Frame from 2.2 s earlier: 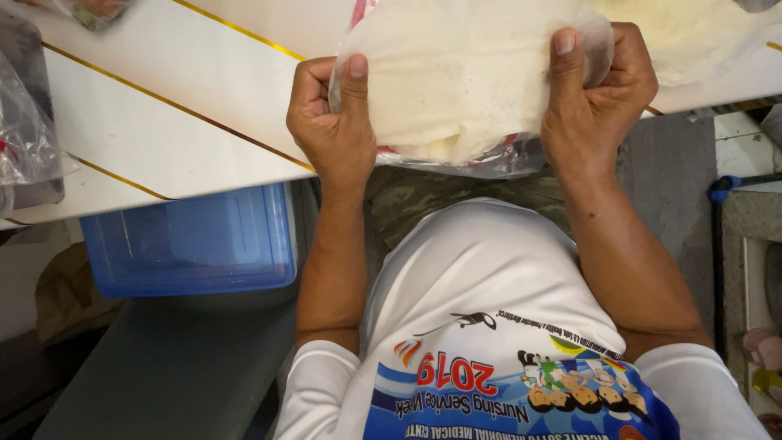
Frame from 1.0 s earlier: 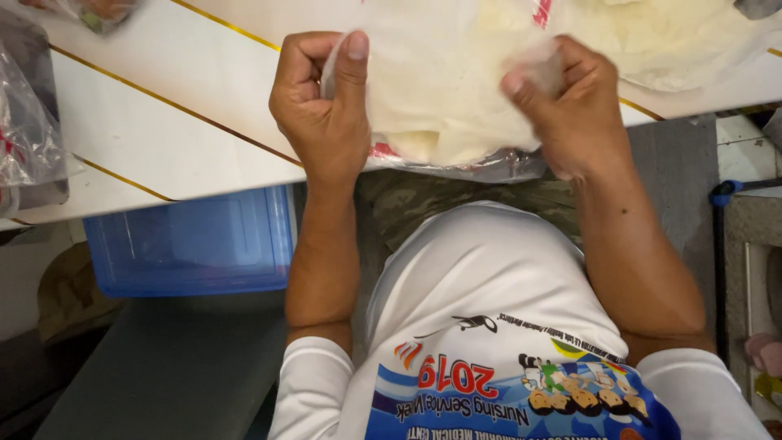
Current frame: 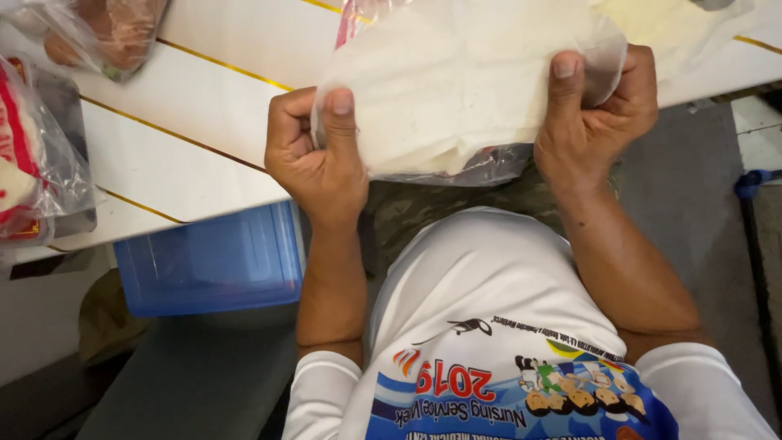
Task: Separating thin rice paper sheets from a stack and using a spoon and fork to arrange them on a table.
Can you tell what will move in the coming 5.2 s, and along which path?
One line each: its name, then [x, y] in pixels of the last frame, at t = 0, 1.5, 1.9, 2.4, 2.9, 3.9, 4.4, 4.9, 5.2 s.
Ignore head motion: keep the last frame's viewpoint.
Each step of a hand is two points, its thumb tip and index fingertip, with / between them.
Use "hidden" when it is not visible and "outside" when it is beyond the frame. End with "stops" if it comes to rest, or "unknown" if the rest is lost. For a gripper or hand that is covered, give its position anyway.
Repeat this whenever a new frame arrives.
thin translucent rice paper sheet: [467, 86] [444, 82] [432, 92] [440, 100] [447, 97] [446, 96] [440, 97] stops
left hand: [338, 94]/[333, 111] [328, 78]/[324, 97] [327, 78]/[326, 101] [356, 101]/[352, 115] [328, 100]/[342, 107] [325, 89]/[338, 93] [317, 85]/[329, 95] [310, 78]/[322, 91] [306, 77]/[317, 90]
right hand: [568, 58]/[585, 82] [541, 49]/[552, 63] [508, 53]/[529, 77] [505, 63]/[524, 66] [539, 58]/[552, 55] [545, 67]/[553, 53] [536, 56]/[546, 48] [529, 54]/[542, 50] [539, 54]/[545, 48]

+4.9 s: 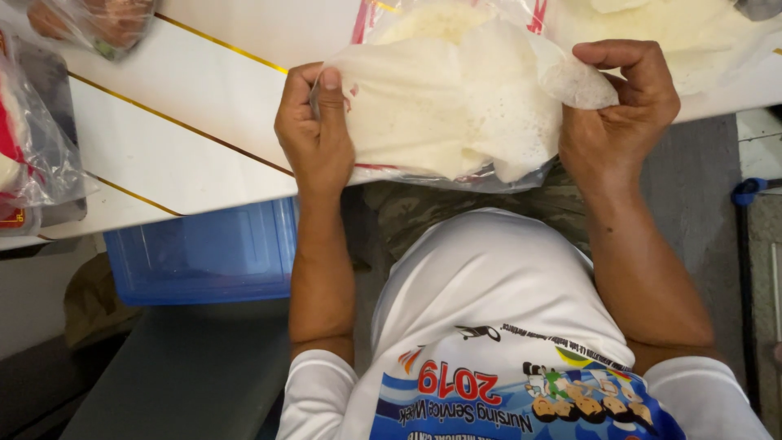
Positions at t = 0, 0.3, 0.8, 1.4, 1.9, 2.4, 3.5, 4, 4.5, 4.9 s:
left hand: [330, 72]/[340, 86] [325, 72]/[335, 84] [321, 69]/[332, 85] [318, 71]/[331, 89] [319, 70]/[332, 87] [319, 69]/[333, 89] [322, 71]/[334, 87] [322, 71]/[330, 75] [327, 69]/[333, 81] [318, 68]/[323, 78]
right hand: [565, 58]/[581, 55] [576, 59]/[585, 53] [574, 63]/[584, 56] [576, 60]/[585, 53] [573, 61]/[584, 53] [570, 64]/[580, 52] [571, 71]/[576, 56] [571, 71]/[581, 57] [589, 81]/[586, 57] [588, 58]/[603, 48]

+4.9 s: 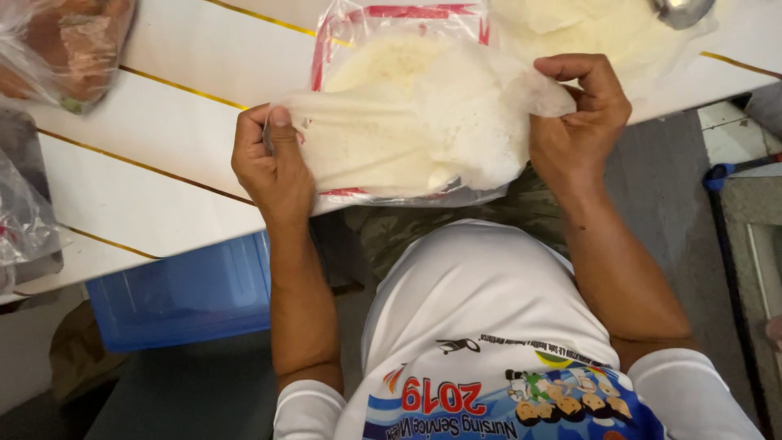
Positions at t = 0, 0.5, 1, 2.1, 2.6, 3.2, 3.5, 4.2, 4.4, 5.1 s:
thin translucent rice paper sheet: [428, 122] [498, 109] [546, 155] [677, 72] [652, 9] outside outside outside outside outside
torn rice paper piece: hidden [336, 138] [357, 137] outside hidden hidden hidden hidden hidden hidden
silver spoon: [682, 9] [682, 9] [682, 9] [682, 9] [682, 9] outside outside outside outside outside
left hand: [276, 110]/[284, 118] [259, 114]/[268, 119] [297, 97]/[307, 107] [569, 91]/outside outside outside [568, 3]/outside [566, 11]/outside [572, 1]/outside outside
right hand: [530, 78]/[541, 69] [550, 67]/[564, 59] [589, 115]/[602, 115] [675, 51]/[670, 16] [697, 7]/outside [668, 5]/outside outside outside outside outside

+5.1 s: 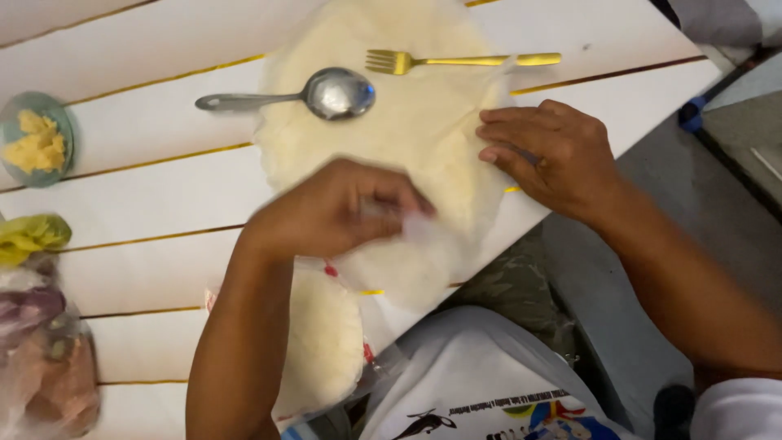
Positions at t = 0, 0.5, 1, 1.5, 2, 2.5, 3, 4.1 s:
thin translucent rice paper sheet: [409, 257] [412, 221] [403, 240] [403, 227] [412, 247] [420, 202] [445, 178] [464, 103]
left hand: [406, 225]/[424, 221] [425, 174]/[415, 165] [422, 199]/[414, 192] [410, 188]/[408, 187] [433, 215]/[438, 208] [437, 167]/[438, 161] [466, 140]/[464, 137] [450, 61]/[439, 70]
right hand: [480, 150]/[483, 130] [493, 108]/[513, 75] [499, 125]/[506, 102] [489, 157]/[484, 139] [479, 154]/[456, 105] [488, 155]/[486, 154] [501, 161]/[495, 157] [505, 182]/[509, 177]

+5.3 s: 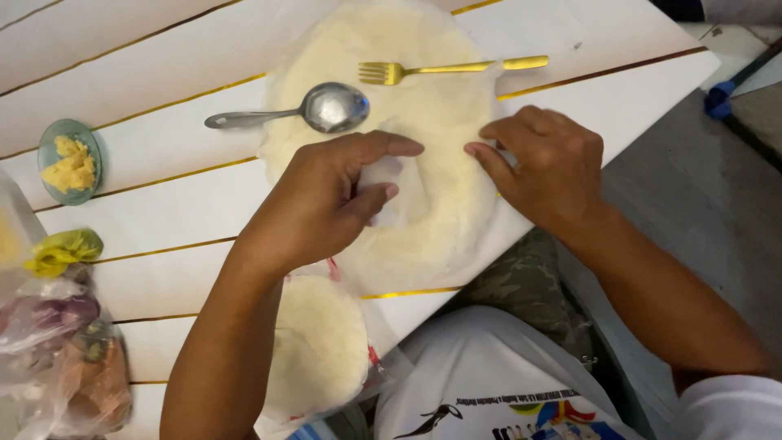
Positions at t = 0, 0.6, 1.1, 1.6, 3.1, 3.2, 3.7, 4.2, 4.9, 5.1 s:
thin translucent rice paper sheet: [397, 183] [440, 151] [524, 129] [440, 149] [355, 148] [348, 153] [316, 175] [314, 196] [286, 259] [292, 267]
crinkled rice paper sheet: [470, 108] [470, 108] [526, 78] [504, 89] [420, 74] [398, 81] [370, 90] [398, 74] [406, 86] [406, 86]
left hand: [385, 190]/[418, 155] [426, 136]/[444, 124] [521, 83]/[553, 76] [425, 145]/[416, 98] [333, 177]/[298, 142] [323, 177]/[287, 147] [269, 192]/[228, 170] [274, 199]/[252, 179] [276, 237]/[287, 177] [303, 248]/[312, 207]
right hand: [468, 139]/[489, 136] [485, 113]/[480, 121] [498, 131]/[493, 134] [563, 44]/[503, 88] [426, 95]/[449, 92] [411, 91]/[436, 94] [343, 115]/[359, 115] [328, 157]/[349, 157] [310, 273]/[310, 256] [309, 273]/[309, 264]

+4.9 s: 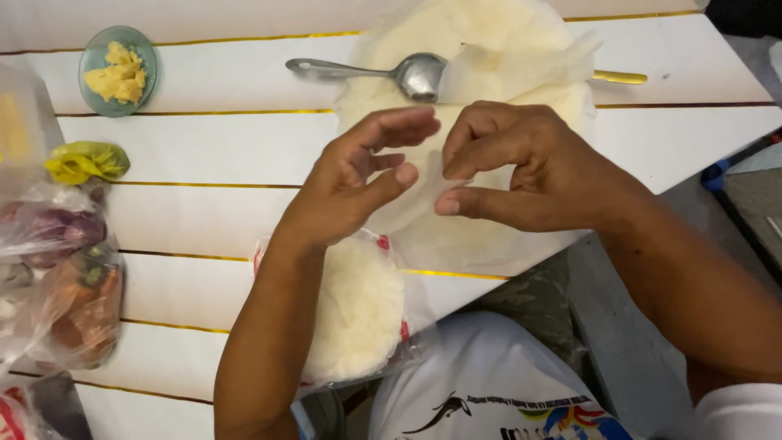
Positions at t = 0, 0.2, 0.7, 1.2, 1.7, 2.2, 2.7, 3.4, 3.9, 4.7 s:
thin translucent rice paper sheet: [409, 196] [416, 205] [410, 200] [396, 202] [382, 187] [430, 194] [461, 154] [510, 205] [475, 161] [395, 189]
crinkled rice paper sheet: [516, 71] [516, 71] [516, 71] [516, 71] [516, 71] [516, 71] [516, 71] [512, 77] [515, 88] [510, 106]
left hand: [416, 168]/[429, 116] [431, 188]/[441, 152] [386, 160]/[397, 154] [357, 177]/[372, 167] [350, 188]/[355, 172] [419, 184]/[433, 173] [517, 198]/[518, 195] [523, 202]/[521, 201] [486, 190]/[494, 181] [396, 180]/[401, 167]
right hand: [442, 210]/[446, 194] [439, 211]/[441, 203] [427, 216]/[439, 192] [426, 242]/[417, 220] [483, 206]/[488, 157] [544, 166]/[550, 152] [543, 143]/[574, 62] [516, 142]/[527, 37] [550, 147]/[548, 84] [547, 143]/[559, 142]

